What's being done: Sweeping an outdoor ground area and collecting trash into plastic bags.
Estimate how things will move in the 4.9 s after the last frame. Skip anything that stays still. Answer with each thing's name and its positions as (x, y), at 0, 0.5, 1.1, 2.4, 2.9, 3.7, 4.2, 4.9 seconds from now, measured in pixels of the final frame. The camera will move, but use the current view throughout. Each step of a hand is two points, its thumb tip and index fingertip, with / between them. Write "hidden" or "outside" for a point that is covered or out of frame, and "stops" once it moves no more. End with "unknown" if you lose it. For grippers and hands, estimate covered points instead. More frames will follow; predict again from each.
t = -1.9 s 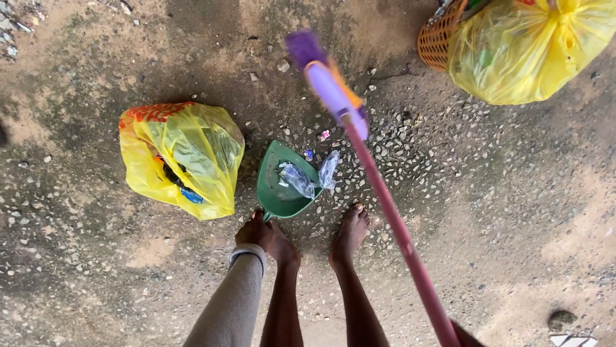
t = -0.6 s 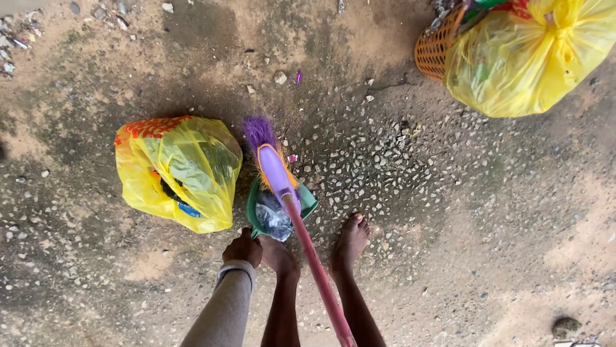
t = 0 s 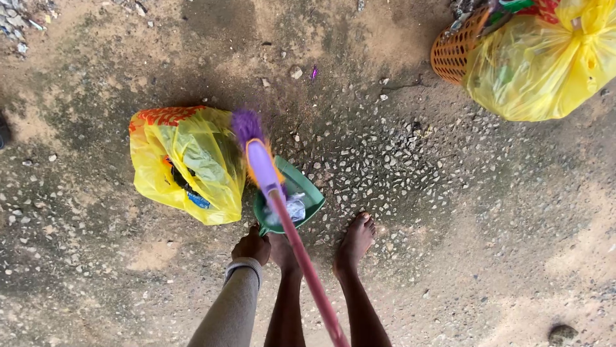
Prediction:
purple and orange broom with pink handle: (272, 189) (304, 97) (322, 159) (363, 150) (362, 165) (378, 168) (384, 174) (388, 174)
green plastic dustpan: (289, 198) (278, 199) (267, 201) (263, 193) (263, 193) (263, 193) (263, 193) (282, 199)
crumpled clear plastic sachet: (277, 214) (282, 177) hidden hidden hidden (262, 199) (262, 199) (279, 196)
crumpled clear plastic sachet: (295, 207) (296, 194) (296, 195) (298, 187) (298, 187) (298, 187) (298, 187) (310, 194)
left hand: (265, 234)/(257, 232) (269, 239)/(262, 240) (263, 239)/(257, 236) (294, 167)/(285, 153) (278, 198)/(270, 190) (283, 200)/(285, 194) (280, 212)/(241, 206) (275, 240)/(271, 230)
right hand: (368, 215)/(353, 222) (357, 219)/(358, 211) (369, 213)/(354, 219) (364, 201)/(350, 208) (367, 205)/(354, 211) (367, 205)/(354, 217) stops

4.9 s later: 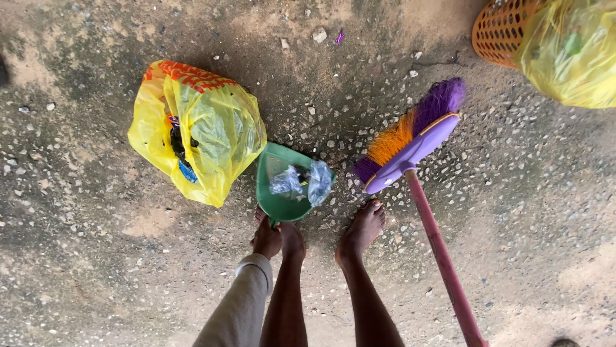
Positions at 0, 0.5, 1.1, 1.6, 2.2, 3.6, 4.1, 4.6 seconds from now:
purple and orange broom with pink handle: (408, 167) (409, 171) (336, 140) (270, 147) (292, 147) hidden hidden (493, 153)
green plastic dustpan: (289, 184) (268, 196) (108, 183) (122, 159) (83, 179) (359, 166) (401, 164) (401, 106)
crumpled clear plastic sachet: (285, 181) (265, 196) (132, 178) (164, 167) (157, 165) hidden hidden hidden
crumpled clear plastic sachet: (320, 182) (304, 201) (131, 192) hidden hidden hidden hidden hidden
left hand: (276, 227)/(272, 216) (260, 242)/(254, 222) (124, 238)/(120, 227) (138, 204)/(143, 198) (144, 230)/(132, 221) (351, 225)/(342, 222) (377, 220)/(364, 215) (380, 174)/(361, 166)
right hand: (381, 202)/(363, 211) (376, 211)/(359, 213) (354, 219)/(348, 217) (349, 219)/(361, 223) (352, 220)/(368, 224) unknown

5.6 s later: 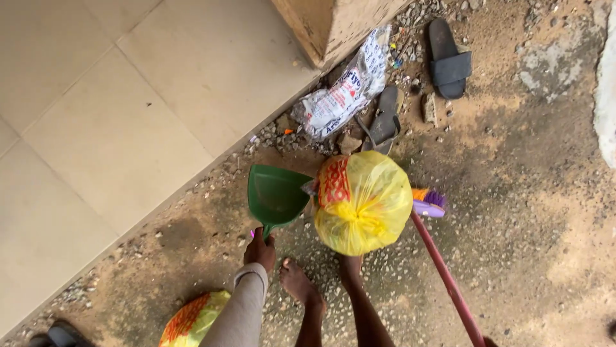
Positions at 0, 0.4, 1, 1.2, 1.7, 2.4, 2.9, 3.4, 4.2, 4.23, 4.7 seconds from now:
purple and orange broom with pink handle: (416, 212) (405, 205) (405, 201) (404, 207) (429, 205) (437, 219) (405, 213) stops
green plastic dustpan: (276, 196) (290, 175) stops
open yellow plastic bag: (193, 323) (193, 323) (193, 323) (193, 323) (193, 323) (193, 323) (193, 323) (193, 323) (216, 326) (217, 325) (254, 297)
large white printed plastic wrapper: (345, 93) (345, 93) (352, 84) (336, 106) (278, 197) (260, 326) (262, 346) (205, 323) (215, 332) (219, 332) (247, 319)
left hand: (271, 236)/(265, 231) (280, 176)/(268, 173) (339, 113)/(332, 103) (313, 124)/(308, 127) (253, 211)/(252, 208) outside outside (206, 345)/outside outside outside outside
right hand: (347, 236)/(360, 227) (350, 240)/(362, 232) (340, 266)/(353, 256) (335, 264)/(347, 253) (352, 256)/(359, 245) (341, 257)/(339, 248) outside/(285, 327) (207, 325)/(207, 309) (236, 334)/(238, 327) (240, 328)/(242, 322) (261, 295)/(257, 287)

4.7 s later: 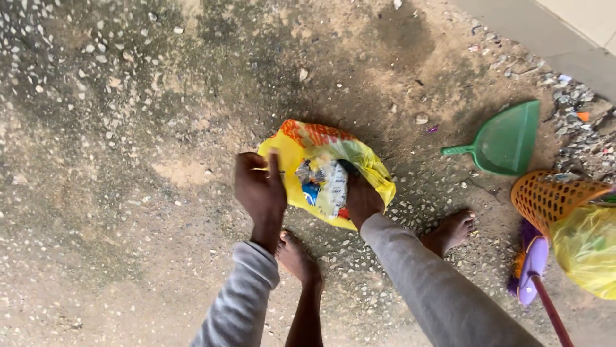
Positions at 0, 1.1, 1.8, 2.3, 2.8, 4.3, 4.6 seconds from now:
purple and orange broom with pink handle: (533, 274) (533, 274) (533, 274) (533, 274) (533, 274) (522, 276) (507, 258)
green plastic dustpan: (504, 141) (504, 141) (504, 141) (504, 141) (504, 141) (504, 141) (506, 161)
open yellow plastic bag: (325, 173) (317, 185) (311, 181) (315, 178) (327, 163) stops
orange basket topped with a tied yellow bag: (573, 229) (573, 229) (594, 229) (499, 186) (376, 62) (386, 59) (386, 59)
large white printed plastic wrapper: (332, 189) (351, 196) stops
left hand: (272, 151)/(263, 162) (306, 189)/(292, 186) (307, 199)/(282, 185) (272, 191)/(264, 186) (362, 211)/(318, 176) (472, 178)/(476, 144) (467, 193)/(459, 188)
right hand: (352, 184)/(350, 173) (530, 281)/(507, 266) (560, 260)/(556, 253) (462, 196)/(454, 192) (397, 102)/(394, 100) outside outside

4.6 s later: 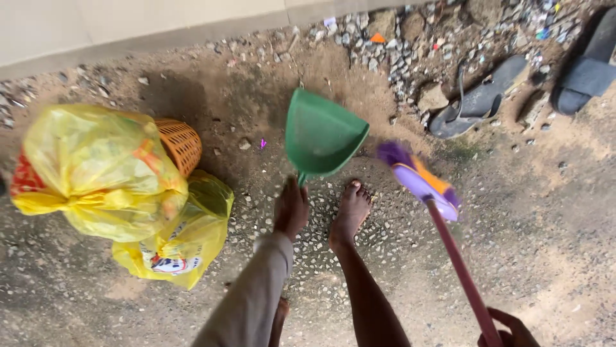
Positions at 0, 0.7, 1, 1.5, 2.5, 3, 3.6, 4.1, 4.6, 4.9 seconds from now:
purple and orange broom with pink handle: (428, 199) (254, 138) (273, 203) (385, 182) (366, 239) (351, 264) (338, 283) (330, 308) (344, 315) (334, 308)
green plastic dustpan: (322, 135) (247, 223) (242, 223) (254, 230) (297, 233) (298, 244) (283, 235) stops
small purple wrapper: (263, 144) (263, 144) (264, 170) (266, 214) (303, 230) (290, 243) (269, 264) stops
left hand: (304, 186)/(299, 183) (252, 264)/(248, 263) (247, 263)/(241, 260) (245, 266)/(241, 257) (275, 260)/(270, 249) (271, 261)/(266, 254) (272, 249)/(270, 249) (298, 247)/(298, 252) (273, 228)/(269, 225) (290, 253)/(294, 271)
right hand: (481, 338)/(492, 305) (317, 273)/(309, 230) outside/(330, 306) outside/(424, 320) outside/(395, 338) (334, 319)/(345, 299) (314, 261)/(316, 257) (312, 241)/(322, 237) (312, 246)/(318, 239) (304, 256)/(309, 248)

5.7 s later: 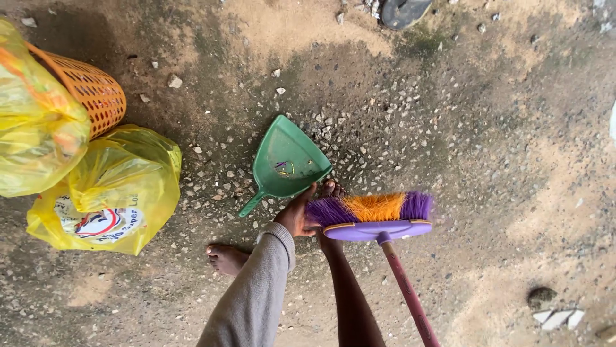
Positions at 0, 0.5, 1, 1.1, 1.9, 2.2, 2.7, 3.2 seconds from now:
purple and orange broom with pink handle: (383, 236) (404, 217) (408, 153) (408, 153) (408, 153) (408, 153) hidden hidden
left hand: (309, 183)/(309, 205) (292, 168)/(286, 169) (276, 193)/(245, 159) (265, 199)/(222, 151) unknown
right hand: (313, 218)/(321, 203) (328, 181)/(331, 191) (412, 269)/(439, 239) (396, 237)/(427, 199) unknown

